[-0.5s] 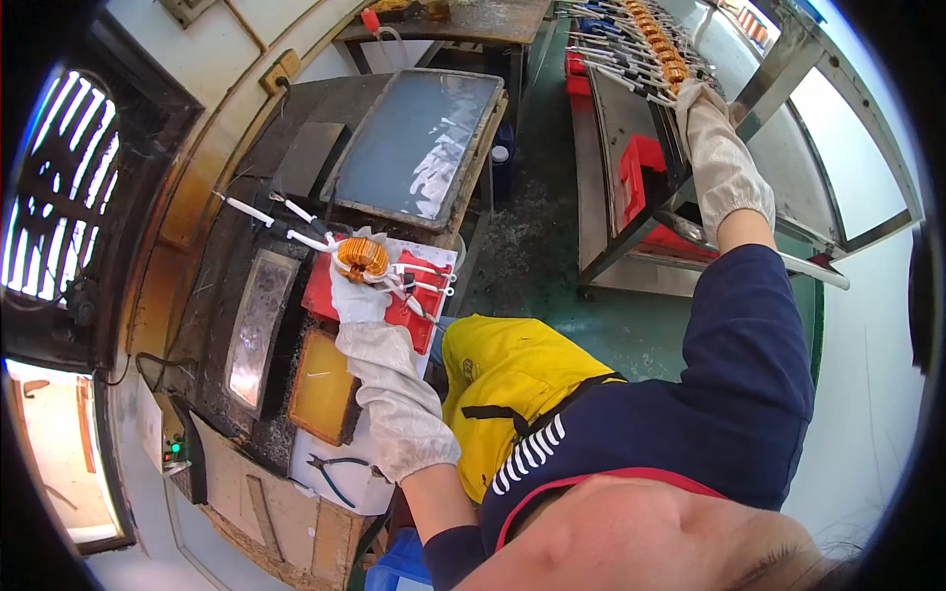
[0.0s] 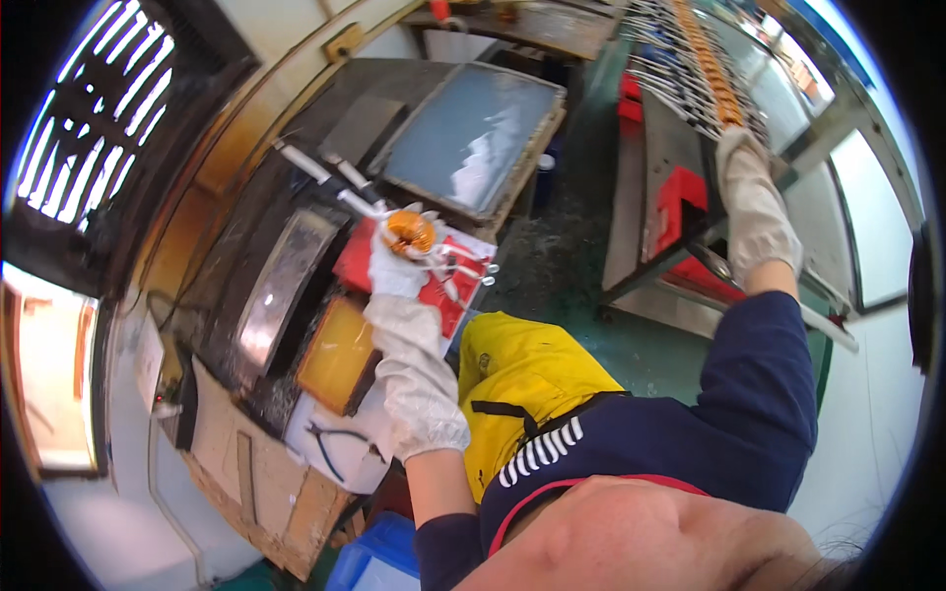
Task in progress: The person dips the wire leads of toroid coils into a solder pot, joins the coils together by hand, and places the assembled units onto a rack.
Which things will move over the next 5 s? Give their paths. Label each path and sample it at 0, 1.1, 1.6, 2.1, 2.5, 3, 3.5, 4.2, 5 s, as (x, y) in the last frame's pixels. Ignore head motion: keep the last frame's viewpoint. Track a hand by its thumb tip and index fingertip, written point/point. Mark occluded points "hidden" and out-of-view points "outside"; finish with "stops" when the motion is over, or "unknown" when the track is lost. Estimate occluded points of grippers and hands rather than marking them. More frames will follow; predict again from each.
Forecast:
copper toroid coil with white leads: (409, 233) (535, 182) (556, 170) (690, 133) (730, 141) hidden hidden hidden hidden
cart with red-brown wooden top: (387, 495) (387, 495) (387, 495) (387, 495) (387, 495) (387, 495) (387, 495) (474, 520) (449, 532)
blue plastic bin with white liner: (378, 564) (378, 564) (378, 564) (378, 564) (378, 564) (378, 564) (378, 564) outside outside
left hand: (380, 217)/(413, 209) (373, 216)/(419, 200) (368, 217)/(416, 201) (362, 219)/(411, 202) (371, 215)/(416, 196) (387, 199)/(429, 184) (366, 318)/(408, 286) (538, 503)/(506, 524) (509, 532)/(480, 545)
right hand: (720, 132)/(727, 129) (542, 177)/(536, 162) (559, 177)/(552, 163) (685, 134)/(687, 120) (712, 138)/(718, 135) (681, 116)/(686, 110) (602, 61)/(598, 43) (445, 477)/(415, 485) (418, 479)/(392, 486)

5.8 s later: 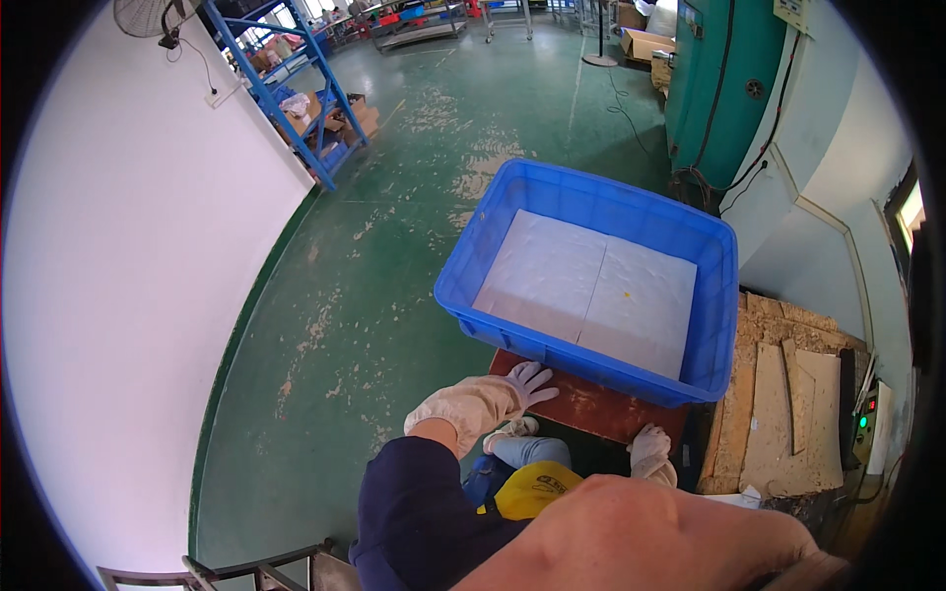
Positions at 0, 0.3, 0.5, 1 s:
left hand: (526, 410)/(557, 392) (528, 406)/(559, 389) (525, 409)/(558, 391) (542, 422)/(563, 395)

